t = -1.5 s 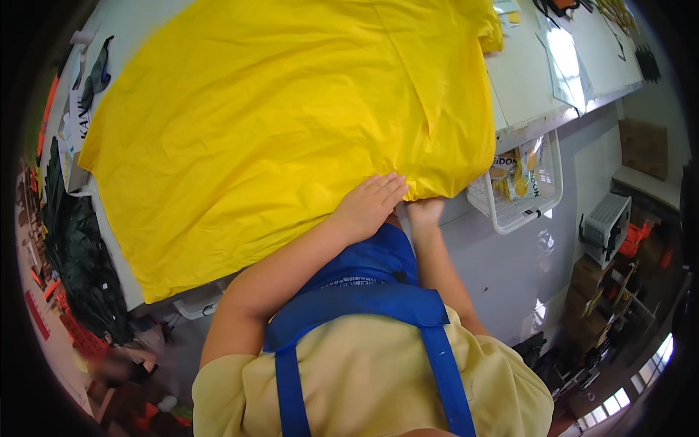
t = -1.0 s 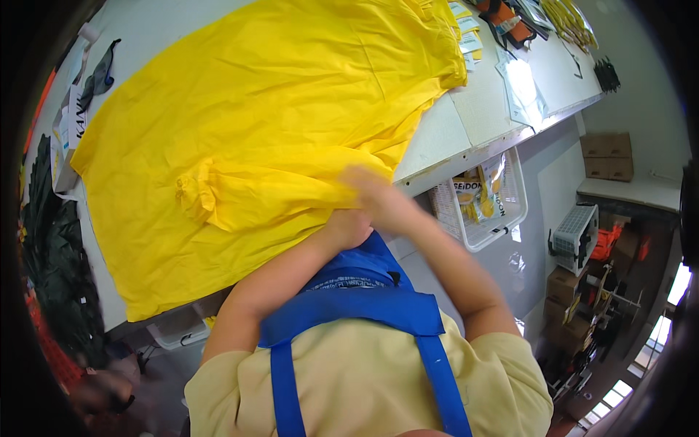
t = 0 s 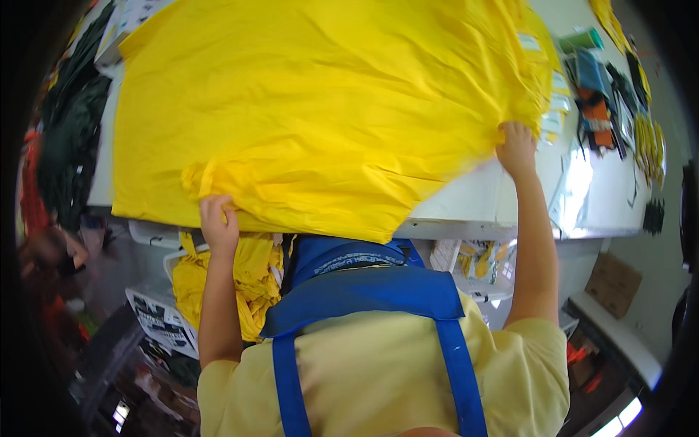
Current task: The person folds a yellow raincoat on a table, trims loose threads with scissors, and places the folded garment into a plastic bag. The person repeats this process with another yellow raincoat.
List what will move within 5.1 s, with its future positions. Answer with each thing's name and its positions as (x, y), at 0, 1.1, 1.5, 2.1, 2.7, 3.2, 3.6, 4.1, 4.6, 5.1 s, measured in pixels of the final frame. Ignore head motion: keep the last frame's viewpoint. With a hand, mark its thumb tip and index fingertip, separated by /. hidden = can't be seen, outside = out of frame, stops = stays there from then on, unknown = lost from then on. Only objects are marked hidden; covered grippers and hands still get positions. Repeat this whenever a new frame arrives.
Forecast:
yellow raincoat: (322, 115) (213, 132) (351, 103) (371, 92) (333, 79) (316, 84) (290, 99) (257, 119) (243, 133) (251, 129)
small thread scissors: hidden hidden hidden hidden (467, 28) (467, 30) (440, 147) (387, 165) (349, 183) (362, 172)
left hand: (229, 209)/(226, 197) (229, 196)/(242, 173) (275, 169)/(276, 152) (330, 122)/(338, 112) (313, 128)/(320, 118) (332, 128)/(340, 109) (323, 112)/(335, 102) (294, 142)/(300, 121) (282, 150)/(287, 133) (289, 149)/(291, 133)
right hand: (503, 143)/(501, 130) (255, 178)/(250, 143) (525, 130)/(541, 145) (514, 107)/(516, 103) (407, 82)/(401, 77) (469, 37)/(471, 39) (403, 145)/(403, 124) (359, 170)/(353, 137) (347, 187)/(356, 156) (360, 178)/(368, 157)

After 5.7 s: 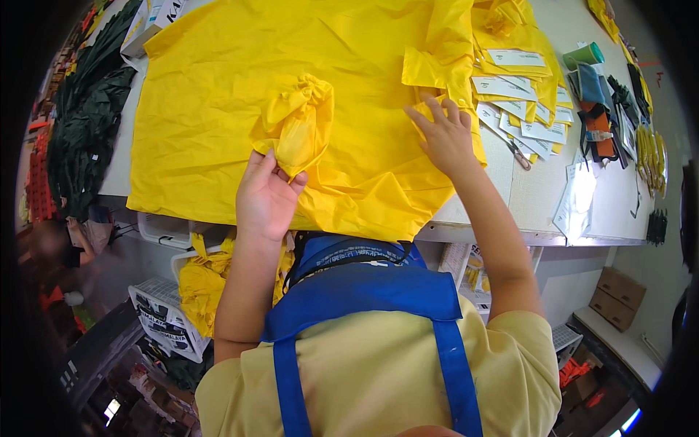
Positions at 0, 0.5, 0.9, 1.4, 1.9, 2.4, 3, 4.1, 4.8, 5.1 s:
yellow raincoat: (317, 115) (310, 116) (291, 119) (279, 121) (291, 121) (293, 130) (309, 141) (294, 143) (277, 114) (301, 104)
left hand: (267, 151)/(277, 135) (249, 169)/(261, 154) (262, 198)/(282, 162) (305, 224)/(323, 207) (213, 185)/(220, 187) (204, 139)/(211, 145) (197, 201)/(201, 199) (180, 213)/(179, 217) (150, 146)/(152, 146) (249, 119)/(244, 97)
right hand: (428, 133)/(427, 112) (460, 139)/(448, 129) (450, 137)/(436, 129) (314, 158)/(321, 136) (370, 218)/(352, 201) (372, 234)/(355, 220) (479, 145)/(487, 151) (422, 237)/(413, 218) (457, 115)/(464, 109) (435, 86)/(444, 84)

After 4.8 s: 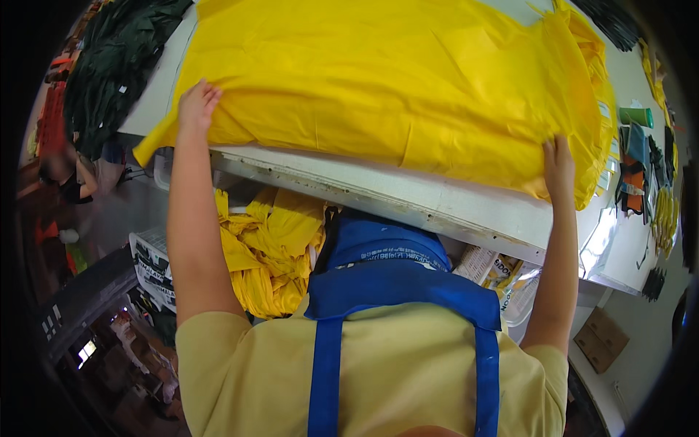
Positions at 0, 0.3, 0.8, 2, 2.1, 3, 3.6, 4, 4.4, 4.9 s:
yellow raincoat: (388, 87) (400, 83) (376, 87) (448, 84) (452, 98) (488, 89) (477, 102) (487, 106) (453, 97) (433, 55)
left hand: (206, 82)/(206, 82) (343, 81)/(342, 56) (289, 99)/(289, 76) (447, 81)/(465, 62) (501, 102)/(515, 85) (490, 108)/(502, 98) (485, 59)/(481, 50) (516, 43)/(509, 45) (448, 5)/outside (431, 80)/(447, 63)
right hand: (545, 146)/(550, 142) (523, 109)/(529, 109) (521, 139)/(525, 129) (553, 111)/(565, 104) (574, 54)/(583, 65) (563, 136)/(580, 109) (565, 162)/(566, 154) (566, 169)/(566, 166) (522, 129)/(528, 107) (455, 78)/(454, 46)

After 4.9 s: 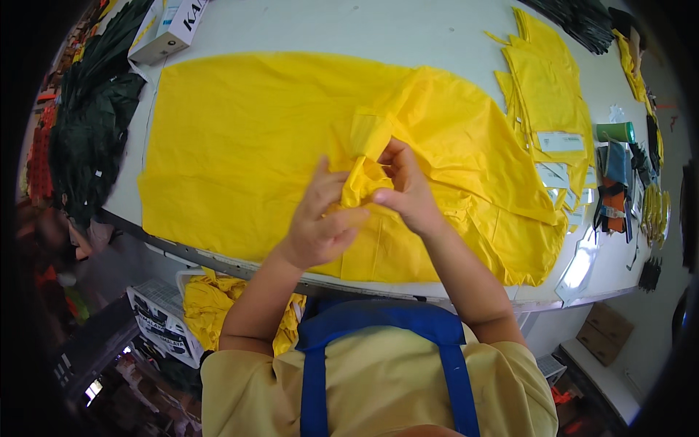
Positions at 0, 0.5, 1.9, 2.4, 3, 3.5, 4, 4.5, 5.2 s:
yellow raincoat: (349, 175) (344, 191) (350, 164) (329, 160) (327, 160) (330, 166) (326, 163) (337, 156) (344, 156)
left hand: (349, 205)/(357, 198) (404, 248)/(391, 192) (257, 111)/(259, 105) (276, 101)/(289, 92) (270, 92)/(260, 96) (268, 197)/(264, 183) (275, 163)/(263, 137) (277, 56)/(263, 52) (288, 63)/(289, 57)
right hand: (374, 198)/(380, 141) (429, 250)/(427, 187) (479, 99)/(479, 91) (470, 106)/(476, 112) (467, 91)/(476, 97) (436, 215)/(434, 191) (456, 200)/(462, 176) (460, 105)/(465, 82) (482, 113)/(479, 101)

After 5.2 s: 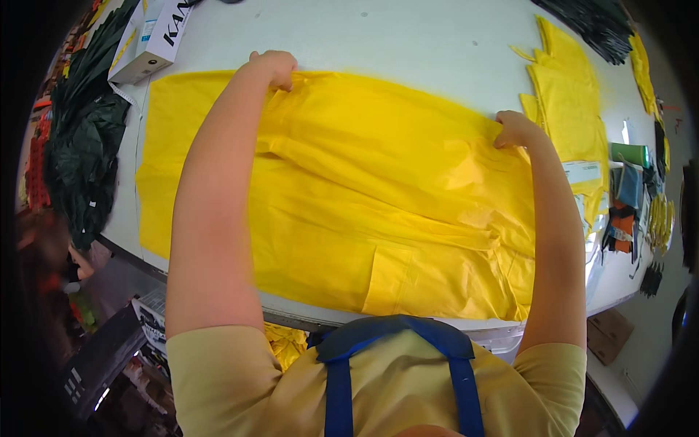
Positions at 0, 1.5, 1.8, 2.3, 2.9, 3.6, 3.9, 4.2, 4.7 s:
yellow raincoat: (355, 191) (386, 286) (382, 277) (376, 268) (382, 270) (382, 264) (404, 265) (400, 258) (407, 274)
left hand: (287, 82)/(288, 73) (401, 284)/(414, 280) (407, 276)/(402, 265) (440, 337)/(443, 334) (400, 266)/(391, 246) (396, 204)/(390, 203) (371, 188)/(370, 183) (387, 223)/(393, 206) (380, 297)/(405, 290)
right hand: (504, 142)/(501, 127) (441, 279)/(446, 268) (421, 218)/(416, 211) (438, 204)/(430, 204) (414, 204)/(408, 203) (437, 227)/(441, 220) (489, 243)/(500, 229) (544, 275)/(546, 253) (533, 276)/(535, 262)

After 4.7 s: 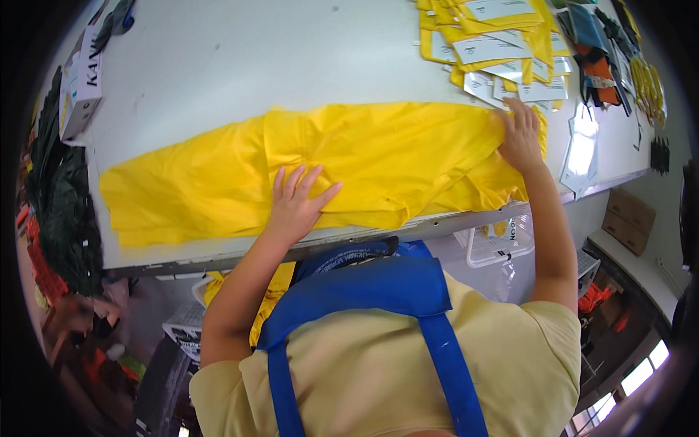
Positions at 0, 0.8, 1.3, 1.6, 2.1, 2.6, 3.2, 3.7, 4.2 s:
yellow raincoat: (333, 169) (276, 179) (240, 184) (228, 187) (252, 183) (252, 185) (257, 195) (433, 139) (435, 168)
left hand: (318, 205)/(337, 186) (276, 230)/(273, 214) (251, 197)/(222, 180) (228, 193)/(201, 175) (177, 164)/(162, 149) (144, 228)/(136, 243) (130, 252)/(125, 238) (472, 219)/(517, 207) (328, 238)/(327, 215)
right hand: (500, 136)/(492, 117) (403, 205)/(399, 201) (312, 191)/(308, 158) unknown

